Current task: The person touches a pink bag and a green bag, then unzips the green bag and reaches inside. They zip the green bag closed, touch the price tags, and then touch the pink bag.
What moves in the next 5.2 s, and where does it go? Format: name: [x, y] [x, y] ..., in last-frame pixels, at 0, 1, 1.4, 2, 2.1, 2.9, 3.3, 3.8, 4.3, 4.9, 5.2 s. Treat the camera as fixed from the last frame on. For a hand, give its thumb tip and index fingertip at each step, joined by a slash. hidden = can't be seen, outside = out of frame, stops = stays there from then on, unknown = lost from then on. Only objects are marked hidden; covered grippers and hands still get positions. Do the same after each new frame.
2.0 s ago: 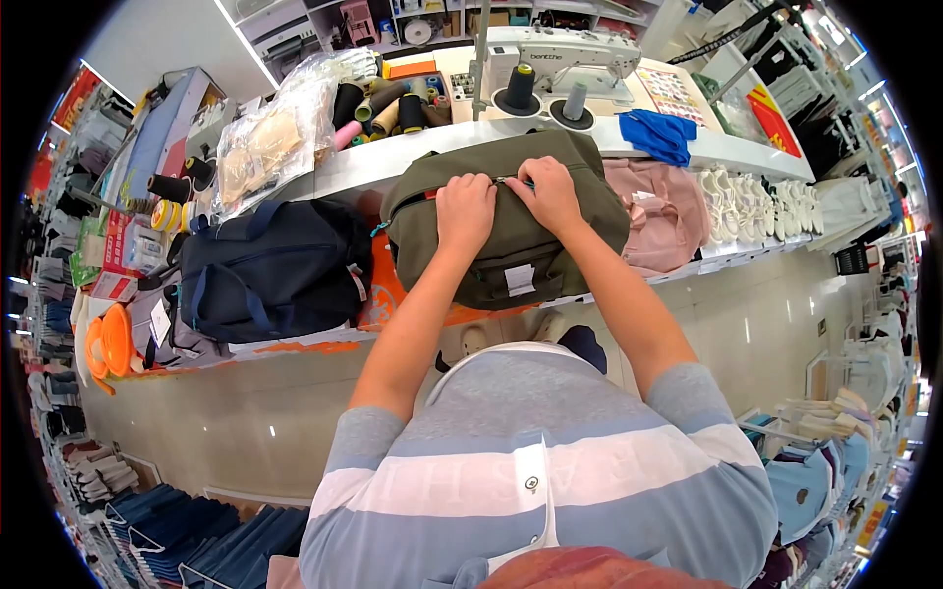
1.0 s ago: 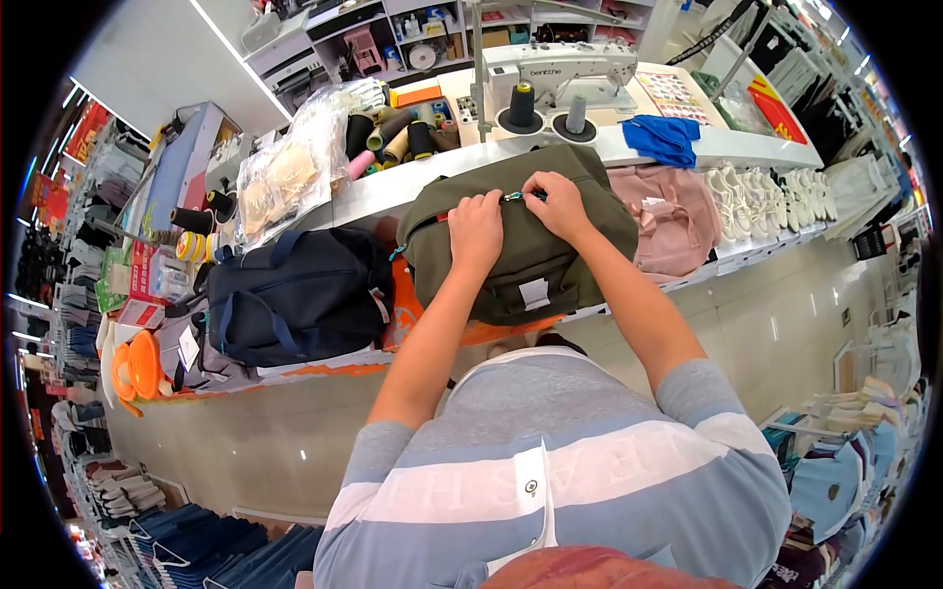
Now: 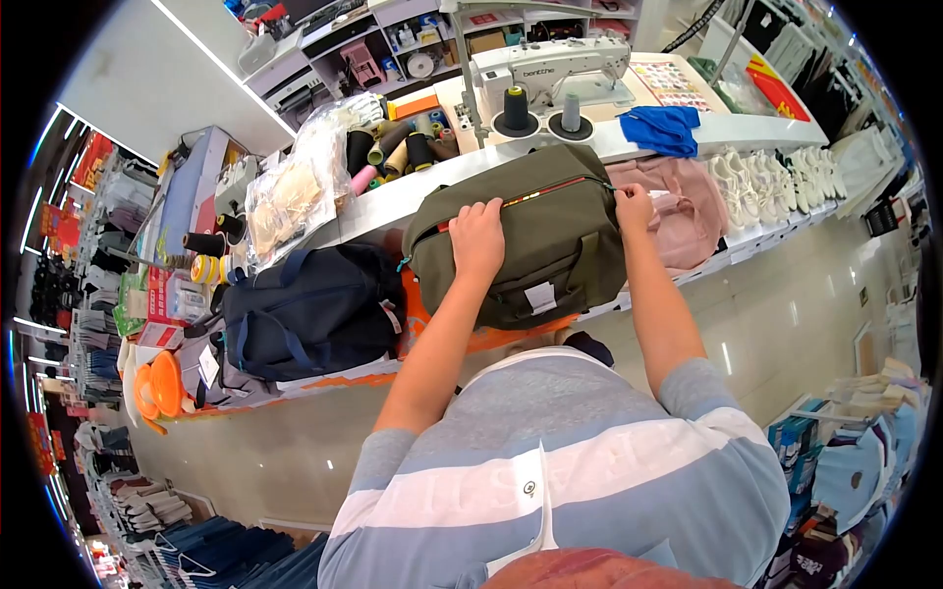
olive green duffel bag: [519, 237] [520, 235] [519, 235] [533, 231] [533, 230] [564, 217] [559, 217] [561, 216] [558, 214] [546, 219] [526, 236]
left hand: [494, 216]/[497, 202] [493, 217]/[497, 202] [492, 215]/[493, 202] [511, 214]/[511, 196] [547, 210]/[545, 186] [606, 179]/[602, 171] [607, 175]/[604, 170] [605, 175]/[607, 170] [575, 173]/[577, 169] [450, 212]/[450, 208] [384, 249]/[385, 245]
right hand: [616, 188]/[620, 188] [594, 157]/[597, 156] [625, 164]/[627, 160] [633, 167]/[634, 162] [632, 162]/[630, 158] [615, 164]/[607, 157] [618, 169]/[616, 169] [616, 180]/[619, 185] stops

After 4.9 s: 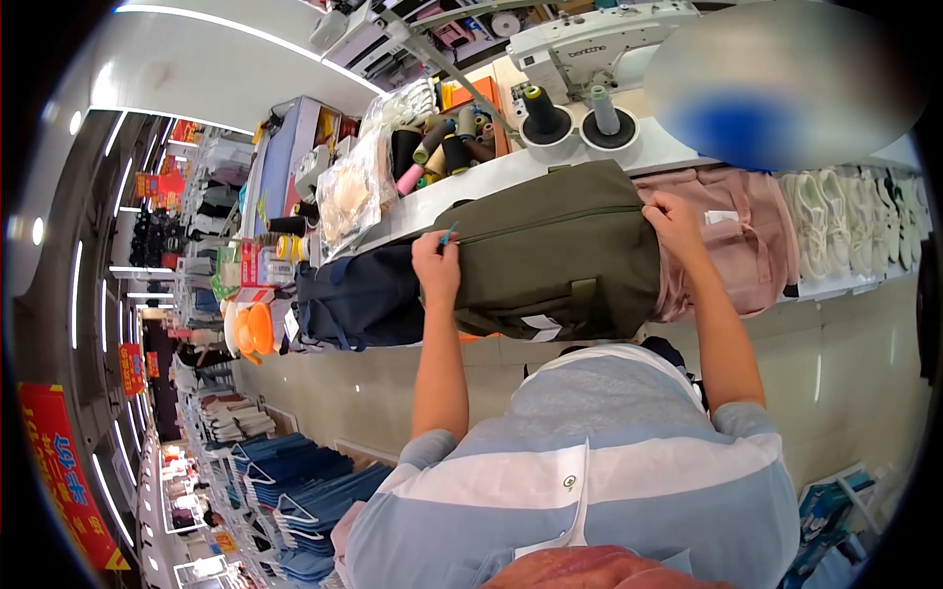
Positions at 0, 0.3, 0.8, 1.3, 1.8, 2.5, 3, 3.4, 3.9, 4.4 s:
olive green duffel bag: [551, 250] [539, 261] stops
left hand: [450, 242]/[450, 238] [410, 261]/[411, 257] [416, 257]/[414, 253] [412, 261]/[398, 258] [492, 214]/[470, 198] stops
right hand: [646, 209]/[651, 214] [646, 208]/[650, 215] [646, 205]/[650, 216] [647, 209]/[651, 214] [541, 221]/[539, 194] [522, 227]/[529, 181] stops

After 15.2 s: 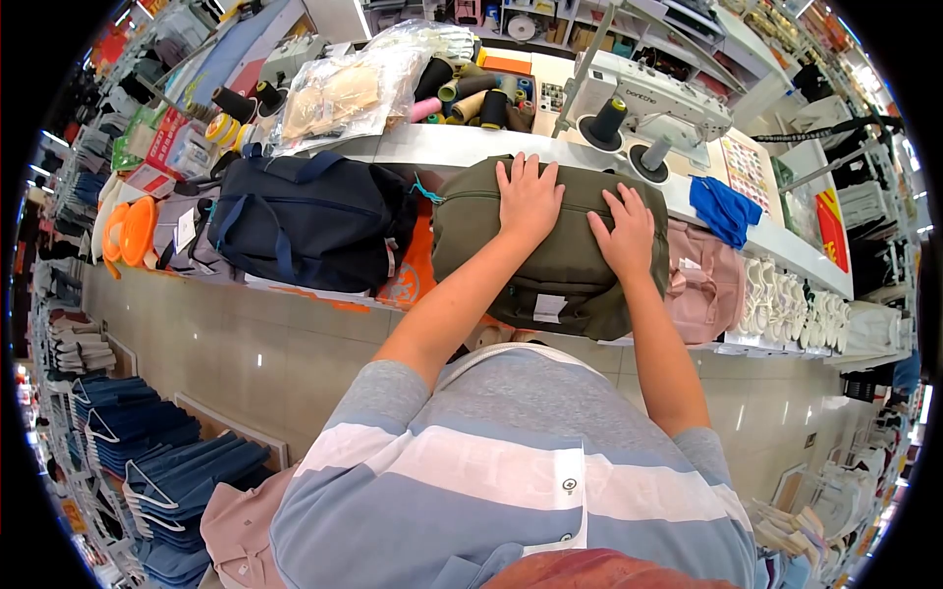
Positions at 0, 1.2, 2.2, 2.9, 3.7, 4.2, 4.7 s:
left hand: [559, 189]/[552, 165] [558, 190]/[552, 166] [456, 224]/[438, 199] [437, 190]/[439, 190] [431, 189]/[436, 192] [438, 189]/[443, 194] [431, 183]/[439, 190]

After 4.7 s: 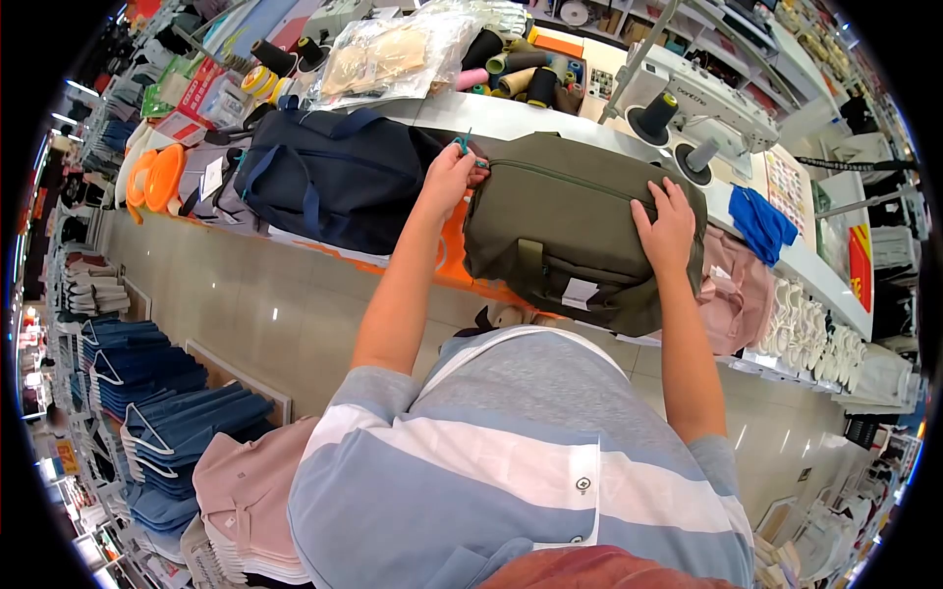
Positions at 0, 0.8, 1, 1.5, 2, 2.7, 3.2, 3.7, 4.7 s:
left hand: [472, 151]/[479, 160] [472, 147]/[474, 153] [473, 148]/[474, 153] [464, 144]/[468, 149] [465, 158]/[466, 164] [442, 200]/[422, 180] [488, 245]/[481, 246] [550, 263]/[567, 244] [545, 185]/[550, 182]

